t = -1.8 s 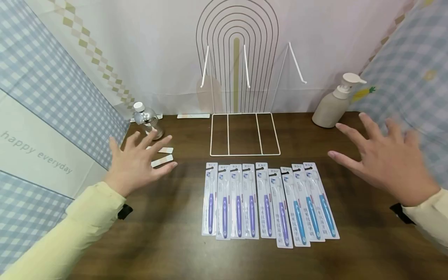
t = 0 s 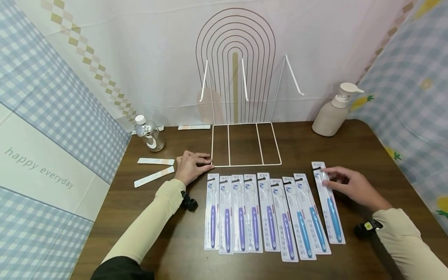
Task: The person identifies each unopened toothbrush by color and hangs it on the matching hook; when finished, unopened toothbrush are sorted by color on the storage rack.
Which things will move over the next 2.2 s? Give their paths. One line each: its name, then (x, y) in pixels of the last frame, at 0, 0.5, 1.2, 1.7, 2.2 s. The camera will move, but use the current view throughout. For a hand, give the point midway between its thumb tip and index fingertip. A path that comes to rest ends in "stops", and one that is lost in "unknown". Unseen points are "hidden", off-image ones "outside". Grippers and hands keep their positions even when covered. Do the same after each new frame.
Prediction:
packaged blue toothbrush: (329, 203) (325, 148) (303, 127) (283, 99) (281, 87)
right hand: (323, 177) (328, 131) (306, 107) (290, 81) (286, 70)

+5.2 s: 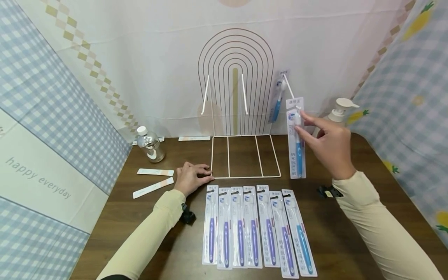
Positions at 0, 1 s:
packaged blue toothbrush: (296, 138) (281, 103)
right hand: (300, 121) (287, 88)

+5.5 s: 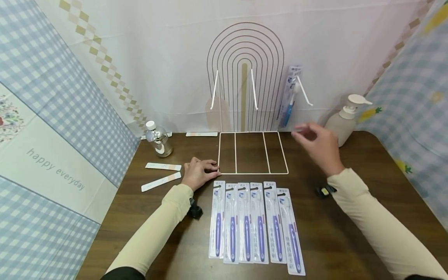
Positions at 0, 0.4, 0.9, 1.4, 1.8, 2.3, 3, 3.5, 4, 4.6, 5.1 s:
packaged purple toothbrush: (290, 232) (290, 232) (291, 231) (291, 223) (283, 171) (262, 137) (250, 113) (250, 100) (249, 92) stops
right hand: (295, 132) (291, 189) (288, 202) (287, 195) (283, 160) (265, 124) (256, 100) (254, 86) (275, 115) (277, 188) (273, 195)

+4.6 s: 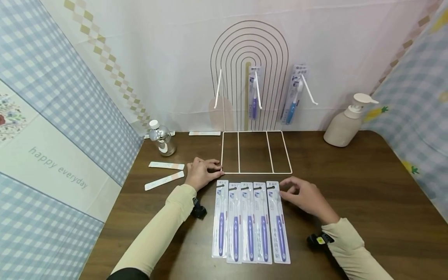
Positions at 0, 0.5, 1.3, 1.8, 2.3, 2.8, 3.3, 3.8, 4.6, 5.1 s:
packaged purple toothbrush: (278, 222) (278, 222) (280, 163) (267, 143) (257, 131) (254, 104) (255, 100) (255, 96) stops
packaged purple toothbrush: (262, 223) (262, 223) (262, 223) (262, 223) (262, 223) (262, 223) (262, 223) (262, 223) (263, 224) (272, 196)
right hand: (281, 189) (277, 196) (283, 149) (270, 127) (261, 113) (258, 89) (263, 88) (268, 158) (262, 198) (271, 173)

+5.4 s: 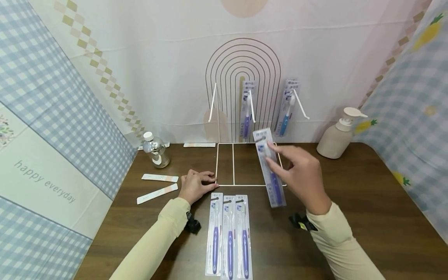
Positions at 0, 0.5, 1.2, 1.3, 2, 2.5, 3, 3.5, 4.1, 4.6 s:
packaged purple toothbrush: (270, 168) (259, 155) (248, 121) (249, 119) (249, 112) stops
packaged purple toothbrush: (244, 237) (244, 237) (244, 237) (244, 237) (244, 237) (244, 237) (244, 237) (254, 223) (260, 162) (252, 152)
right hand: (271, 153) (262, 135) (252, 105) (252, 104) (252, 156) (244, 200) (245, 210) (248, 196) (264, 146) (257, 133)

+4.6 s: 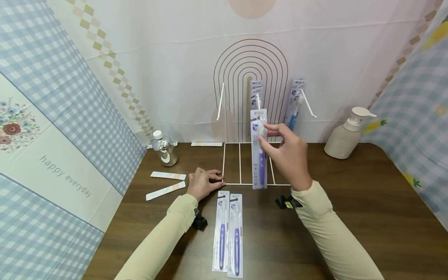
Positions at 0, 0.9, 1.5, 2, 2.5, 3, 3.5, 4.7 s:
packaged purple toothbrush: (259, 149) (256, 119) (257, 114) (257, 114) (257, 114) (257, 114) (257, 114) hidden
packaged purple toothbrush: (236, 236) (236, 236) (236, 236) (236, 235) (241, 227) (266, 166) (267, 155) (255, 121)
right hand: (264, 132) (263, 112) (243, 177) (239, 206) (244, 199) (269, 152) (271, 136) (262, 121)

